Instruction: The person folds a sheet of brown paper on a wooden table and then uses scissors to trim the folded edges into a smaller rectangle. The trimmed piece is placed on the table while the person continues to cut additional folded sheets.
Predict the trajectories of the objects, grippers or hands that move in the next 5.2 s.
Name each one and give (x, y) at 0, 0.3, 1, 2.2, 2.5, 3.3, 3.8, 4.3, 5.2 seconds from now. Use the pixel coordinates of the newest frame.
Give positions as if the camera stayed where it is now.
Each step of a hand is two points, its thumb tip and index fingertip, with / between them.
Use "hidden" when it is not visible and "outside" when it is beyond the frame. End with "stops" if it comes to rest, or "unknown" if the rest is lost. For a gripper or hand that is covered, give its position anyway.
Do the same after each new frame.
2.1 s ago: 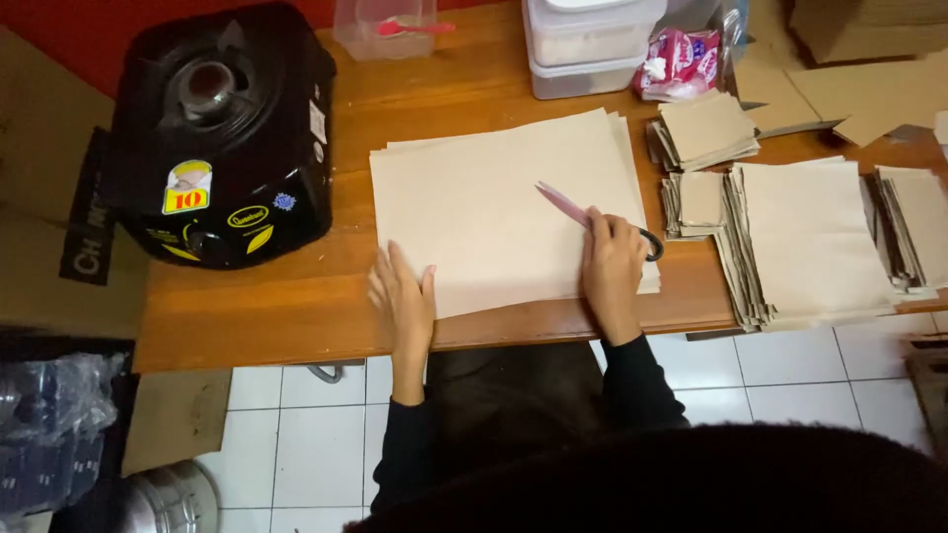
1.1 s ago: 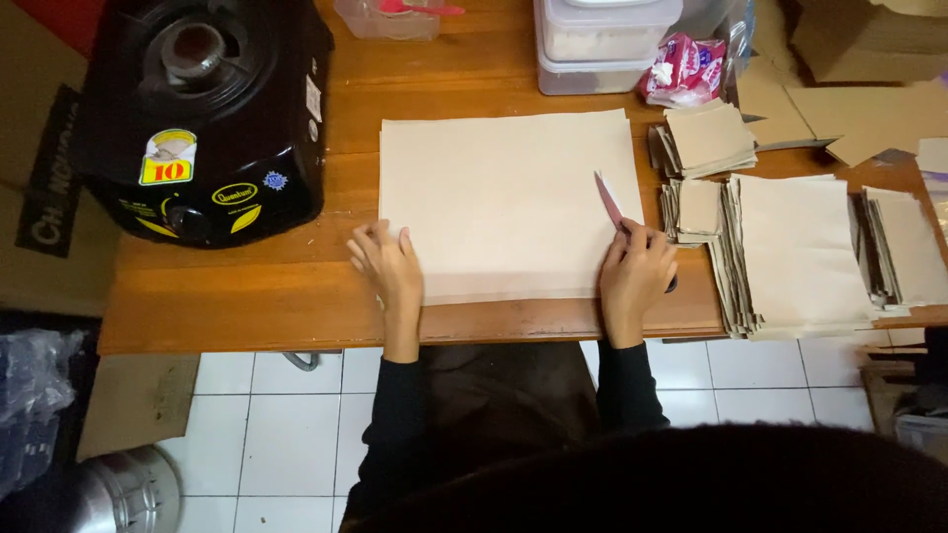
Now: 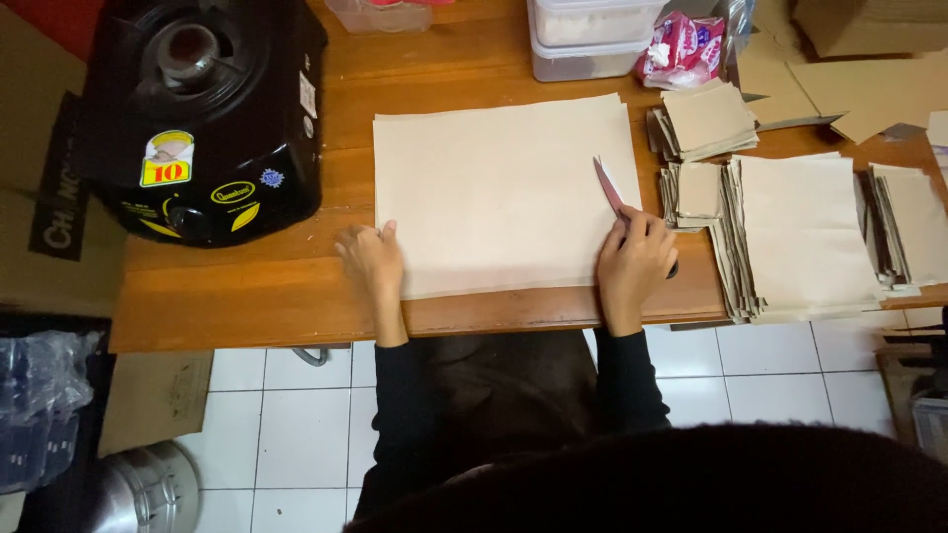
brown paper sheet: (504, 197) (503, 199) (487, 190) (478, 285) (515, 268) (492, 216) (496, 209) stops
left hand: (389, 223)/(371, 234) (380, 222)/(381, 239) (365, 184)/(341, 161) (368, 242)/(360, 235) (425, 322)/(437, 312) (413, 246)/(402, 257) (415, 233)/(397, 231) (416, 235)/(402, 227) (414, 231)/(414, 221)
right hand: (621, 225)/(624, 215) (628, 228)/(632, 215) (500, 263)/(483, 239) (581, 292)/(560, 291) (597, 296)/(582, 289) (575, 234)/(598, 254) (577, 226)/(598, 236) stops

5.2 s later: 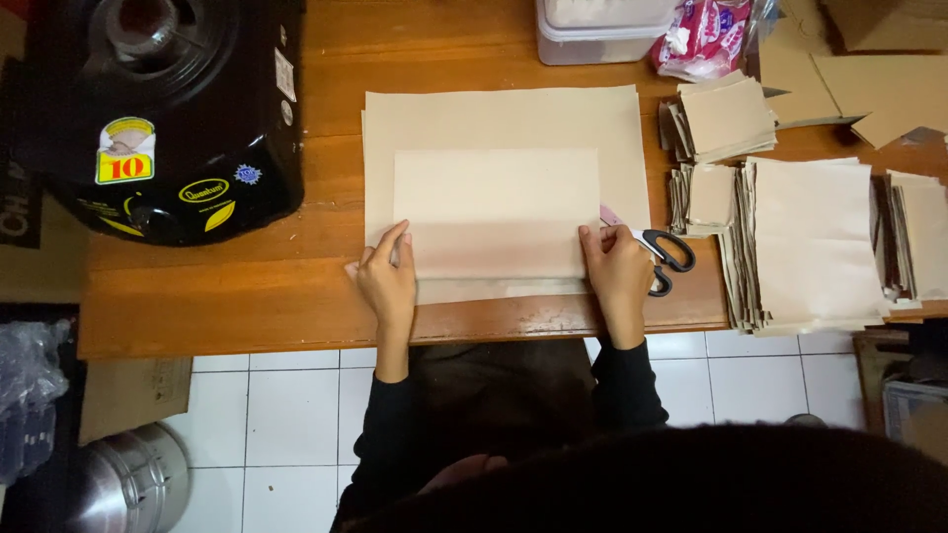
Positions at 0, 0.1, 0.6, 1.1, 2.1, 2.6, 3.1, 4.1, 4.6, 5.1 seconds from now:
brown paper sheet: (496, 213) (496, 213) (497, 213) (496, 213) (498, 217) (495, 221) (498, 226) (510, 222) (504, 233) (494, 229)
left hand: (407, 237)/(407, 227) (407, 238)/(406, 228) (407, 238)/(407, 227) (406, 240)/(406, 227) (417, 244)/(416, 217) (420, 246)/(411, 209) (417, 251)/(413, 213) (488, 287)/(482, 240) (461, 313)/(462, 298) (462, 303)/(461, 301)
right hand: (586, 228)/(601, 240) (585, 229)/(601, 241) (585, 229)/(600, 241) (585, 229)/(600, 242) (593, 210)/(615, 209) (515, 222)/(534, 215) (457, 209)/(447, 253) (500, 275)/(504, 232) (499, 325)/(499, 282) (547, 289)/(582, 266)

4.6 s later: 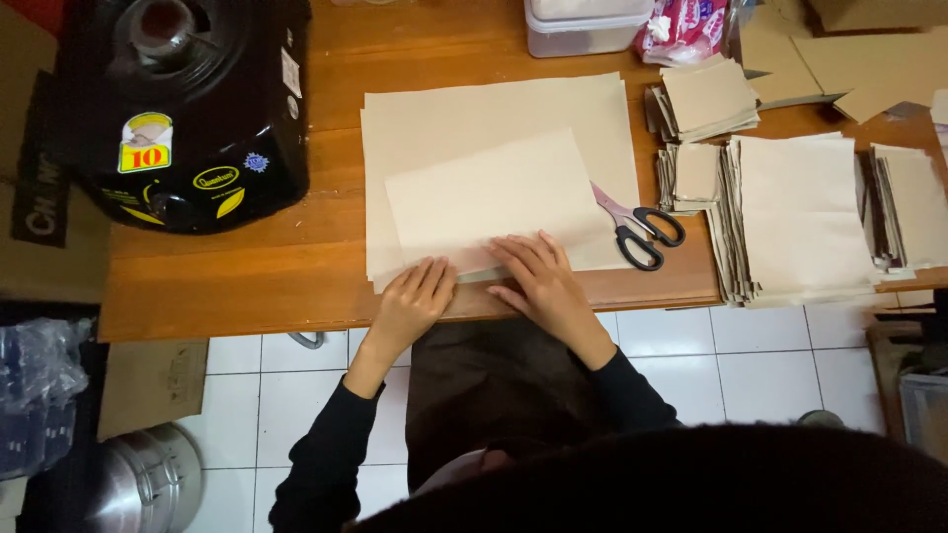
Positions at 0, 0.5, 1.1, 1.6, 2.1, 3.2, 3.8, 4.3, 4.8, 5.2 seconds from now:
brown paper sheet: (492, 204) (481, 197) (493, 210) (509, 191) (468, 186) (458, 202) (473, 243) (476, 237) (478, 207) (474, 201)
left hand: (453, 284)/(455, 270) (452, 270)/(451, 268) (463, 232)/(413, 199) (475, 241)/(466, 214) (468, 209)/(450, 192) (435, 223)/(417, 195) (413, 253)/(405, 233) (425, 288)/(434, 268) (421, 253)/(419, 266) (424, 227)/(410, 249)
right hand: (489, 292)/(487, 249) (532, 252)/(563, 228) (553, 247)/(558, 204) (590, 225)/(590, 206) (629, 246)/(653, 225) (612, 241)/(635, 219) (529, 241)/(509, 241) (538, 251)/(521, 240) (541, 251)/(549, 253) (533, 209)/(551, 231)

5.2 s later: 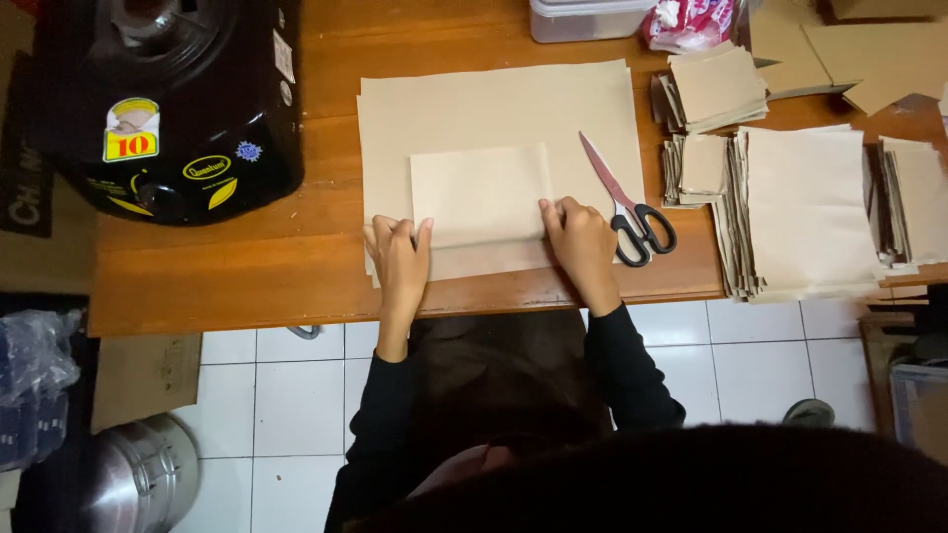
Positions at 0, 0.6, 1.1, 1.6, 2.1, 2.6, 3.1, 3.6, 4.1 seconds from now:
left hand: (429, 222)/(415, 245) (428, 220)/(415, 240) (499, 204)/(499, 165) (499, 208)/(500, 167) (490, 210)/(496, 174) (463, 209)/(474, 172) (475, 206)/(478, 175) (488, 210)/(479, 176) (486, 210)/(477, 175)
right hand: (542, 204)/(560, 227) (544, 206)/(556, 226) (545, 207)/(558, 224) (544, 209)/(556, 228) (515, 129)/(502, 175) (583, 129)/(564, 171) (538, 160)/(527, 203) (559, 93)/(539, 109) (530, 225)/(561, 214)

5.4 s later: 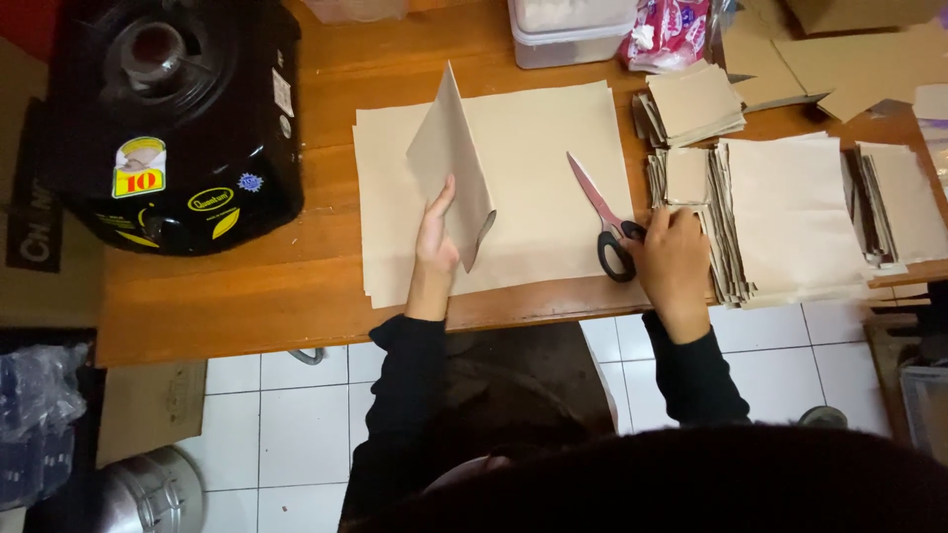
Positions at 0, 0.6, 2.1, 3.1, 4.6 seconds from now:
black-handled scissors: (609, 221) (610, 217) (524, 293) (534, 283) (538, 281)
brown paper sheet: (453, 169) (444, 168) (428, 174) (435, 179) (443, 192)
left hand: (457, 169)/(441, 182) (428, 179)/(442, 176) (436, 194)/(442, 183) (447, 194)/(438, 177) (458, 205)/(444, 183)
right hand: (624, 251)/(657, 227) (616, 249)/(647, 233) (551, 349)/(519, 332) (561, 332)/(545, 332) (560, 326)/(537, 325)

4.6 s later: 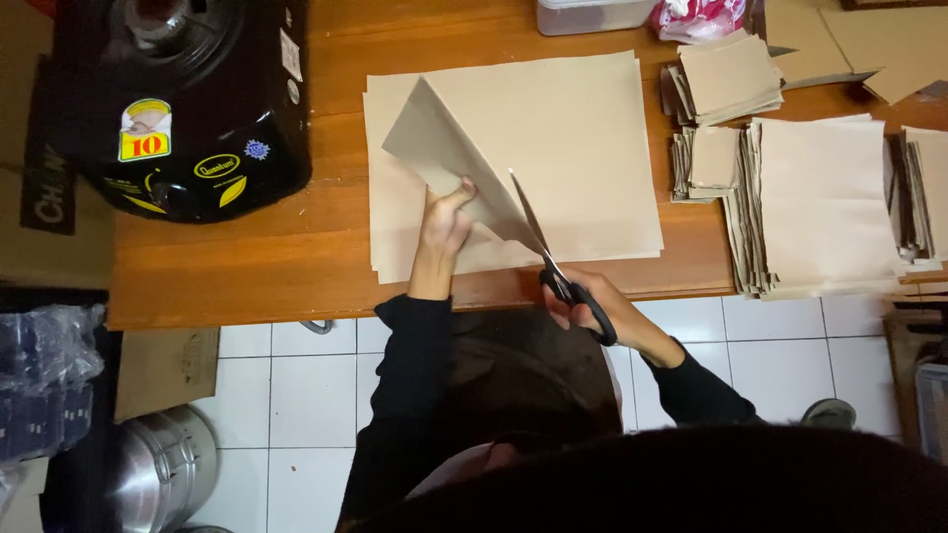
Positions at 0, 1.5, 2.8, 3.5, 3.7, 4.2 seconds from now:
black-handled scissors: (551, 264) (546, 264) (555, 245) (555, 274) (540, 270) (533, 280)
brown paper sheet: (456, 166) (468, 166) (476, 171) (488, 255) (488, 263) (477, 267)
left hand: (471, 180)/(457, 157) (480, 185)/(465, 156) (499, 183)/(473, 166) (459, 237)/(434, 223) (458, 233)/(446, 222) (451, 239)/(440, 229)
right hand: (573, 312)/(548, 309) (553, 309)/(547, 306) (557, 285)/(559, 291) (569, 313)/(579, 306) (560, 304)/(570, 309) (546, 319)/(570, 316)

